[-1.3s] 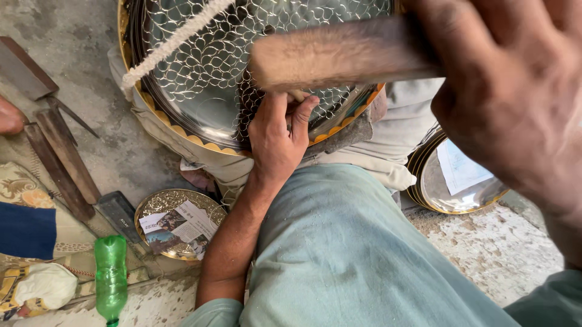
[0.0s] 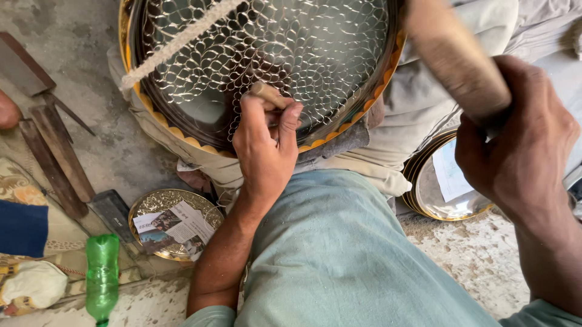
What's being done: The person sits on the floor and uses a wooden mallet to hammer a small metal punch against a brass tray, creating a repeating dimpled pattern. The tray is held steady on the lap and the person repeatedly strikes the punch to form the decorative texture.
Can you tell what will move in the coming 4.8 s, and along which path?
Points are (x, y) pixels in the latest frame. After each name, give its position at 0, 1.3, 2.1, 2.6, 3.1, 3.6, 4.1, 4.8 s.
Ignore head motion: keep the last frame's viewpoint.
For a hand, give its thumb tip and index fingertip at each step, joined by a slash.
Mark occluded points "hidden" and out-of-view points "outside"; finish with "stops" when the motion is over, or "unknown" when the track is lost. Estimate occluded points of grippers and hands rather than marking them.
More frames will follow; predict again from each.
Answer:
wooden mallet: (468, 73) (453, 66) (416, 123) (452, 12) (364, 56) (359, 45) (479, 64) (531, 15)
small metal punch: (270, 96) (346, 96) (310, 98) (287, 100) (292, 118) (310, 102) (331, 84) (332, 79)
left hand: (300, 105)/(285, 102) (344, 116)/(342, 95) (341, 124)/(355, 108) (314, 103)/(295, 104) (310, 114)/(297, 121) (311, 113)/(294, 118) (339, 98)/(332, 77) (338, 100)/(334, 71)
right hand: (477, 113)/(496, 73) (473, 119)/(472, 78) (432, 148)/(451, 117) (478, 39)/outside (346, 49)/(324, 14) (354, 32)/(330, 13) (497, 60)/(477, 27) (489, 67)/(527, 26)

